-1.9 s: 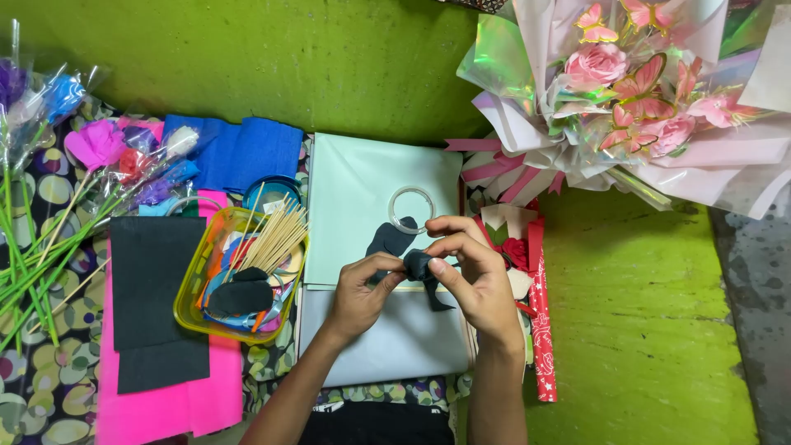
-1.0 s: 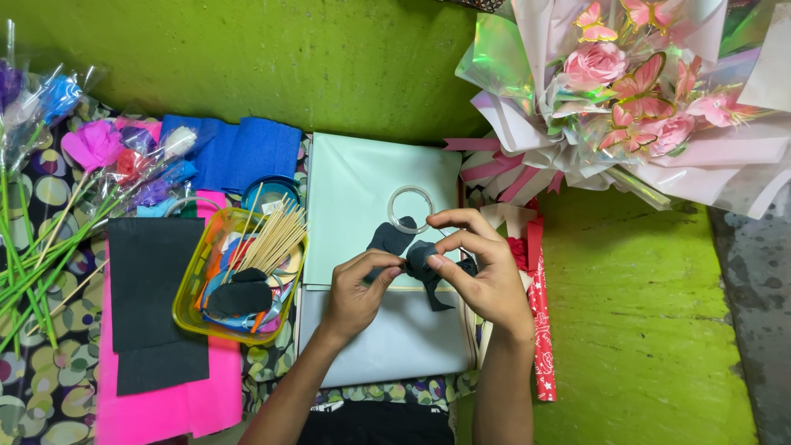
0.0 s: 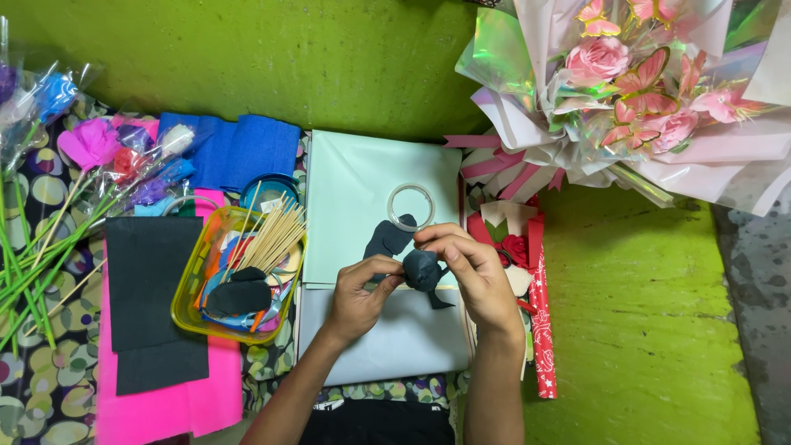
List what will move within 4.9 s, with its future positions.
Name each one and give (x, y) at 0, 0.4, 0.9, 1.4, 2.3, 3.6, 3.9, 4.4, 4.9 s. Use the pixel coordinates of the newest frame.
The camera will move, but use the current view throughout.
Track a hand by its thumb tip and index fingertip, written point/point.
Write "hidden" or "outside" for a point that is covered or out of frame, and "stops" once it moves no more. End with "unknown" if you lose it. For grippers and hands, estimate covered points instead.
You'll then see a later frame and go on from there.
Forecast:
black paper rose: (421, 269) (423, 274) (421, 270) (414, 251) (410, 260) (365, 211) (366, 206) (375, 169) (377, 211)
roll of clear tape: (410, 208) (410, 208) (410, 208) (410, 208) (410, 208) (412, 203) (423, 202) (403, 260) (415, 259)
left hand: (400, 272)/(408, 273) (403, 278)/(411, 278) (402, 275)/(409, 275) (399, 263)/(404, 262) (398, 267)/(404, 263) (349, 240)/(359, 240) (352, 236)/(365, 234) (363, 204)/(373, 200) (353, 228)/(366, 225)
right hand: (448, 243)/(422, 256) (444, 252)/(430, 266) (454, 254)/(427, 261) (437, 252)/(428, 257) (430, 258)/(417, 257) (404, 226)/(406, 218) (422, 220)/(423, 211) (435, 279)/(423, 274) (456, 254)/(436, 251)

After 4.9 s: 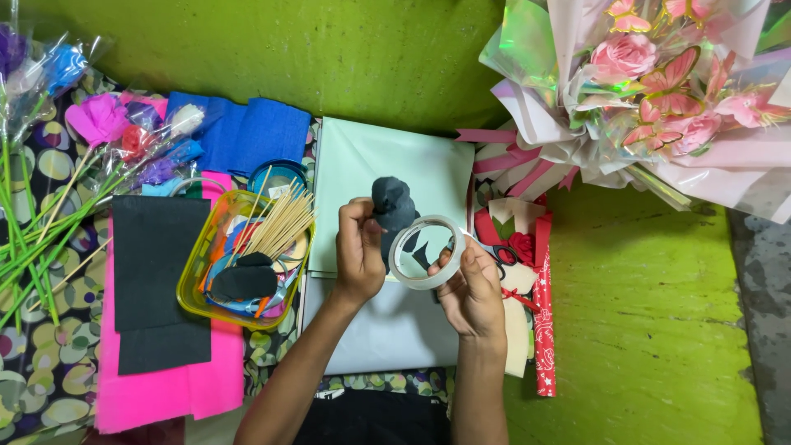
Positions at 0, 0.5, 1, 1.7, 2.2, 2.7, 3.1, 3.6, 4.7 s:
black paper rose: (392, 203) (406, 191) (404, 187) (429, 194) (432, 195) (432, 195) (435, 200) (437, 196) (427, 197)
roll of clear tape: (426, 252) (425, 258) (431, 279) (414, 282) (414, 280) (415, 281) (416, 282) (419, 281) (409, 279)
left hand: (367, 219)/(379, 216) (383, 223)/(399, 224) (383, 220)/(399, 221) (394, 219)/(410, 222) (398, 219)/(413, 223) (403, 223)/(409, 224) (405, 227)/(411, 227) (409, 223)/(412, 231) (397, 223)/(409, 228)
right hand: (468, 250)/(447, 246) (470, 241)/(471, 235) (482, 281)/(455, 295) (434, 302)/(412, 313) (431, 294)/(421, 312) (433, 300)/(426, 314) (434, 291)/(437, 314) (441, 289)/(431, 281) (431, 294)/(411, 287)

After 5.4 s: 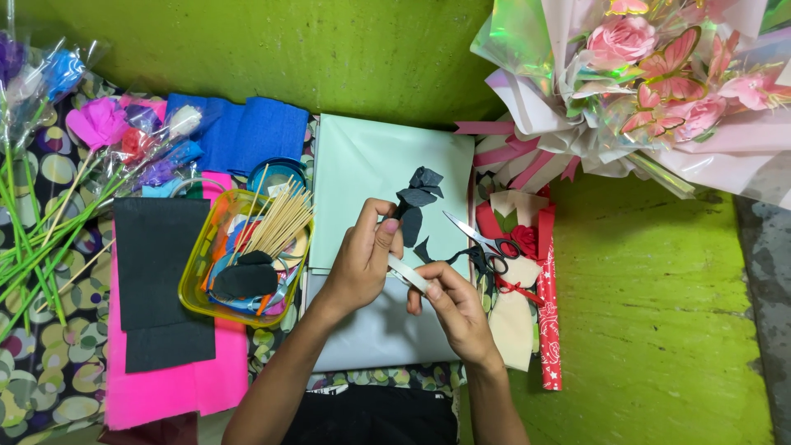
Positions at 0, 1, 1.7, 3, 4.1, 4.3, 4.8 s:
black paper rose: (420, 189) (433, 225) (406, 222) (394, 185) (432, 240) (430, 240) (371, 204)
roll of clear tape: (407, 274) (381, 235) (392, 252) (402, 272) hidden hidden (383, 259)
left hand: (386, 217)/(402, 221) (410, 248)/(402, 235) (384, 249)/(384, 238) (379, 212)/(392, 212) (401, 253)/(398, 242) (398, 256)/(396, 243) (352, 228)/(360, 221)
right hand: (430, 285)/(408, 277) (424, 246)/(419, 248) (408, 238)/(397, 228) (410, 304)/(399, 298) (408, 260)/(408, 266) (409, 262)/(407, 271) (420, 278)/(417, 285)

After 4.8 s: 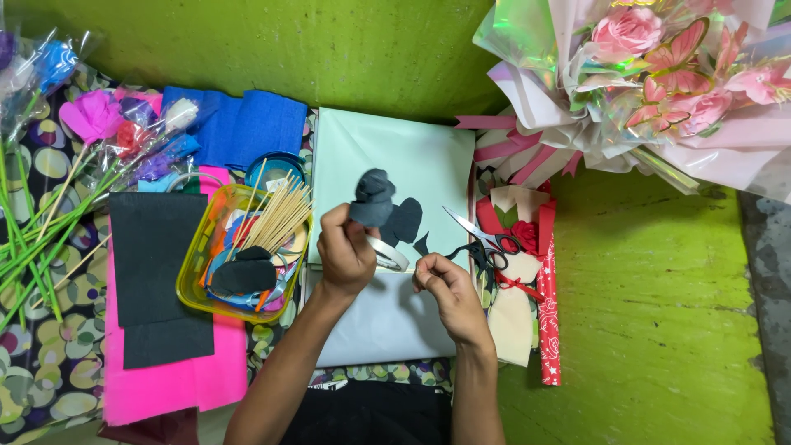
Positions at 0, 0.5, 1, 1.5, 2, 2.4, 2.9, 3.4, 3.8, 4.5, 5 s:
black paper rose: (372, 199) (330, 162) (347, 161) (346, 157) (385, 179) (386, 180) (407, 205) (425, 214) (424, 206) (438, 202) (433, 200)
roll of clear tape: (384, 255) (377, 248) (382, 254) (380, 256) (395, 270) (389, 269) (418, 284) (418, 280) (418, 277) (424, 260) (417, 247)
black-handled scissors: (482, 237) (482, 237) (484, 235) (502, 234) (457, 276) (469, 311) (447, 261) (443, 255) (451, 249) (470, 252) (455, 263)
left hand: (354, 224)/(361, 216) (329, 197)/(341, 196) (339, 196)/(351, 196) (340, 192)/(354, 194) (372, 207)/(383, 211) (372, 205)/(384, 209) (386, 225)/(399, 228) (402, 238)/(411, 239) (406, 230)/(416, 232) (415, 226)/(421, 230) (408, 218)/(412, 222)
right hand: (421, 273)/(418, 281) (422, 273)/(428, 254) (496, 257)/(506, 238) (504, 255)/(515, 245) (410, 282)/(434, 272) (418, 308)/(440, 300) (419, 269)/(436, 261) (425, 259)/(443, 253) (440, 260)/(455, 249) (438, 273)/(461, 249) (439, 295)/(459, 259)

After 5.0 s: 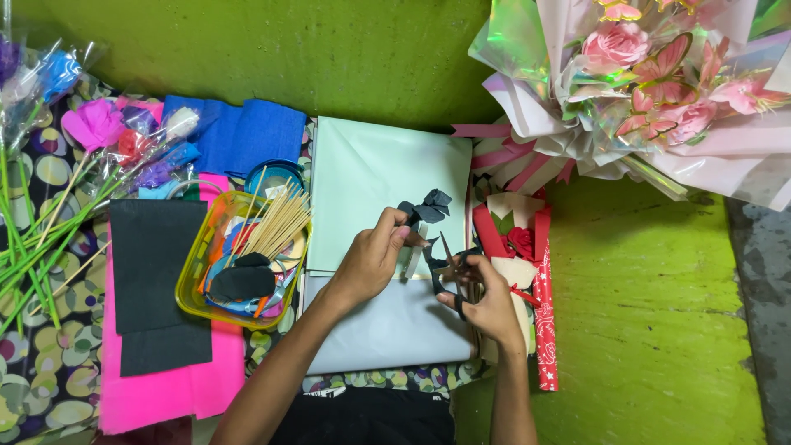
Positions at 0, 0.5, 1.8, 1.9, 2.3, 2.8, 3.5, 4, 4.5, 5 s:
black paper rose: (430, 208) (443, 210) (418, 190) (417, 189) (416, 193) (421, 196) (434, 224) (434, 249) (432, 264) (434, 280)
roll of clear tape: (414, 253) (419, 264) (443, 245) stops
black-handled scissors: (452, 269) (461, 265) (504, 246) (499, 251) (499, 253) (485, 256) (489, 248) stops
left hand: (405, 225)/(410, 229) (417, 227)/(419, 234) (397, 214)/(408, 220) (394, 216)/(404, 222) (392, 218)/(402, 225) (396, 224)/(405, 230) (407, 246)/(414, 245) (410, 267)/(417, 268) (415, 276)/(420, 277) (422, 284)/(427, 284)
right hand: (437, 301)/(456, 266) (482, 296)/(487, 260) (524, 271)/(534, 263) (520, 275)/(529, 266) (522, 278)/(529, 273) (516, 267)/(518, 253) (440, 257)/(442, 254) (486, 271)/(500, 240) (452, 268)/(484, 224) (455, 269)/(475, 227)

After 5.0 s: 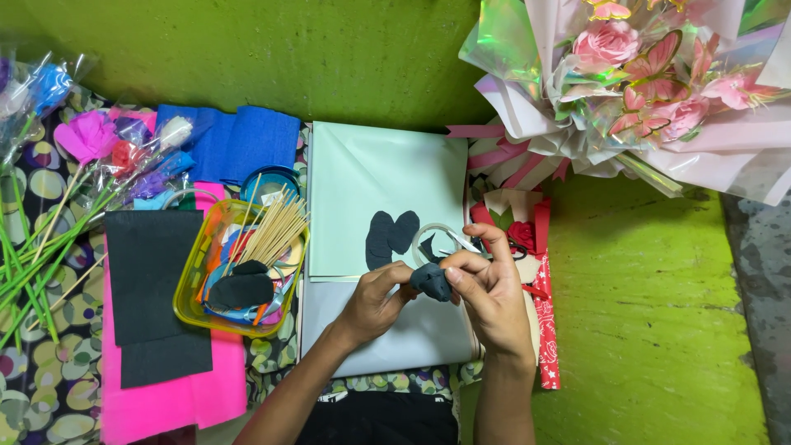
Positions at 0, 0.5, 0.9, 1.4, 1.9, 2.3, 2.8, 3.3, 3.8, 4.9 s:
black paper rose: (430, 282) (421, 230) (434, 226) (447, 224) (451, 239) (452, 267) (444, 257) (447, 269) (485, 294) (456, 279)
left hand: (419, 286)/(424, 286) (412, 260)/(416, 260) (421, 258)/(427, 257) (427, 254)/(429, 252) (428, 256)/(434, 264) (427, 263)/(427, 281) (433, 261)/(444, 288) (437, 281)/(446, 283) (449, 287)/(455, 298) (442, 282)/(447, 286)
right hand: (450, 270)/(470, 228) (463, 260)/(462, 259) (449, 265)/(449, 260) (439, 252)/(437, 257) (431, 255)/(441, 265) (430, 273)/(441, 271) (436, 275)/(446, 271) (436, 283)/(448, 283) (444, 299)/(461, 285) (490, 283)/(463, 281)

